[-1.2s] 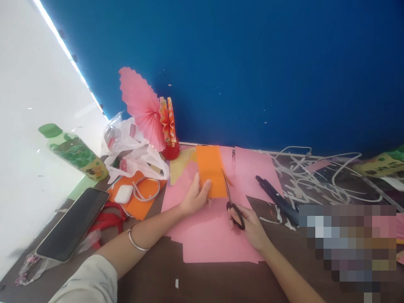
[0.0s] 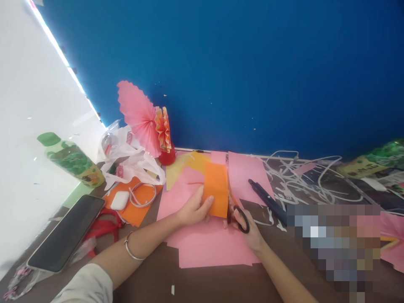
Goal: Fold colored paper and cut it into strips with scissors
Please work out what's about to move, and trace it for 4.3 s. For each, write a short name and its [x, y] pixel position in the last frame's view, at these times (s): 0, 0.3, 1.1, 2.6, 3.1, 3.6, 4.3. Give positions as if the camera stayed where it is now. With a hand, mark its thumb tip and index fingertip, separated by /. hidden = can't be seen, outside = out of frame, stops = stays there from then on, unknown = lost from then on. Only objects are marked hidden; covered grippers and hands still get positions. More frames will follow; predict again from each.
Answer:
orange paper sheet: [216, 189] [216, 190] [219, 190] [218, 189] [210, 193] [214, 200] [213, 199]
left hand: [213, 198]/[214, 193] [213, 198]/[213, 194] [215, 200]/[216, 194] [214, 200]/[217, 194] [204, 183]/[209, 186] [208, 189]/[211, 196] [208, 188]/[211, 195]
right hand: [232, 208]/[228, 224] [232, 208]/[227, 222] [233, 208]/[222, 213] [230, 207]/[221, 214] [226, 209]/[226, 224] [227, 211]/[217, 210] [225, 210]/[215, 211]

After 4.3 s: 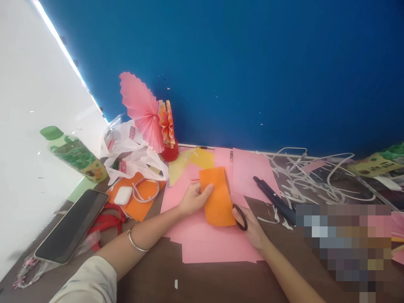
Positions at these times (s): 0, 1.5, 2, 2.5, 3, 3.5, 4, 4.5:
orange paper sheet: [217, 196] [219, 201] [219, 202] [220, 204] stops
left hand: [212, 185]/[215, 191] [215, 188]/[217, 196] [216, 189]/[218, 196] [217, 191]/[219, 198] stops
right hand: [230, 207]/[219, 208] [231, 207]/[220, 208] [231, 206]/[219, 206] [232, 206]/[220, 204] [235, 207]/[220, 198] [233, 206]/[219, 202] stops

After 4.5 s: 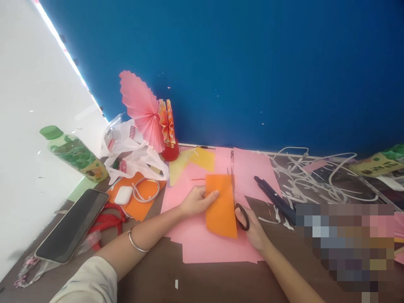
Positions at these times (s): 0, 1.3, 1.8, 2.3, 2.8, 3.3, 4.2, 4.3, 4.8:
orange paper sheet: [221, 205] [220, 204] [201, 176] [210, 152] [214, 153] stops
black-handled scissors: [238, 209] [235, 207] [247, 202] [238, 190] [237, 188] stops
thin orange paper strip: [198, 178] [198, 178] [198, 178] [198, 178] [200, 176] [202, 173] [211, 221] stops
thin orange paper strip: hidden hidden [233, 201] [233, 201] [233, 201] [221, 186] [224, 217] stops
bright yellow paper sheet: [203, 158] [203, 158] [203, 158] [203, 158] [203, 158] [203, 158] [203, 158] [203, 158] [204, 170]
left hand: [218, 191]/[220, 200] [218, 190]/[219, 199] [193, 171]/[194, 166] [210, 148]/[214, 154] [217, 185]/[222, 187] [191, 174]/[194, 177] [193, 180]/[188, 175] [192, 178]/[186, 172] [192, 169]/[186, 169]
right hand: [233, 207]/[220, 204] [233, 206]/[228, 214] [273, 195]/[261, 202] [262, 194]/[253, 202] [262, 194]/[252, 198] stops

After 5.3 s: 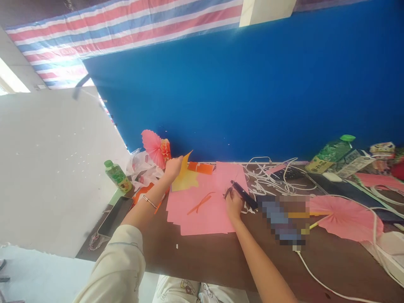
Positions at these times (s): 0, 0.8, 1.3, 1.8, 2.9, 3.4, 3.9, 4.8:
thin orange paper strip: [198, 205] [198, 205] [198, 205] [198, 205] [198, 205] [200, 194] [192, 189] [173, 185]
thin orange paper strip: [204, 200] [204, 200] [204, 200] [204, 200] [204, 200] [199, 191] [192, 187] [178, 190]
bright yellow paper sheet: [184, 172] [200, 185] [201, 187] [198, 188] [218, 181] [230, 176] [230, 176] [201, 192]
left hand: [182, 161]/[183, 160] [181, 181]/[183, 181] [184, 181]/[186, 181] [183, 181]/[183, 178] [187, 189]/[186, 182] [191, 200]/[197, 198] [187, 196]/[191, 193] [194, 207]/[195, 199]
right hand: [228, 189]/[225, 194] [221, 193]/[224, 194] [213, 198]/[211, 188] [215, 197]/[210, 193] [230, 191]/[231, 190] [238, 191]/[239, 191] [238, 191]/[239, 190] [215, 201]/[212, 200]

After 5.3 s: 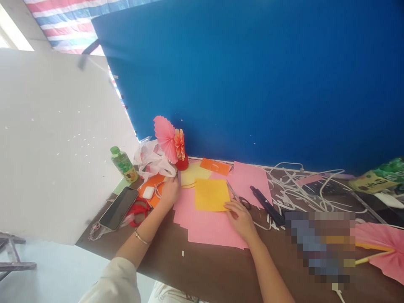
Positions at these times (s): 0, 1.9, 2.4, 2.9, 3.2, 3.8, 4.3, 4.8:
bright yellow paper sheet: [212, 194] [227, 174] stops
pale yellow paper piece: [193, 175] [192, 198] [207, 200] [203, 201] [210, 205] [212, 208] [209, 207] [212, 203]
left hand: [176, 185]/[178, 183] [180, 202]/[183, 200] [200, 200]/[201, 196] [195, 201]/[197, 198] [196, 204]/[201, 204] [197, 211]/[202, 214] [195, 209]/[199, 208] [203, 219]/[212, 216]

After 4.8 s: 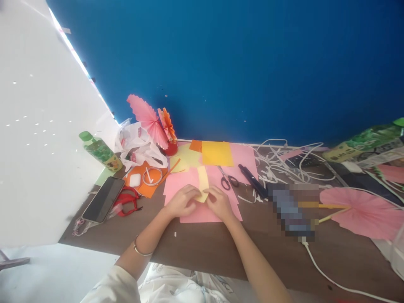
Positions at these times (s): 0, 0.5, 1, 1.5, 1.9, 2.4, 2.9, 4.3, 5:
pale yellow paper piece: [203, 183] [204, 185] [199, 189] [198, 189] [196, 189] [197, 187] stops
left hand: [194, 201]/[203, 196] [188, 188]/[195, 189] [191, 193]/[194, 193] [191, 194]/[194, 194] [187, 193]/[188, 195] [185, 190]/[184, 193] [185, 188]/[183, 191] [205, 208]/[204, 192] [205, 208]/[204, 191]
right hand: [209, 196]/[202, 194] [219, 192]/[219, 180] [206, 194]/[205, 195] [206, 195]/[204, 197] [207, 196]/[207, 198] [208, 193]/[210, 196] [207, 191]/[210, 196] [211, 191]/[216, 196] [211, 191]/[215, 197]

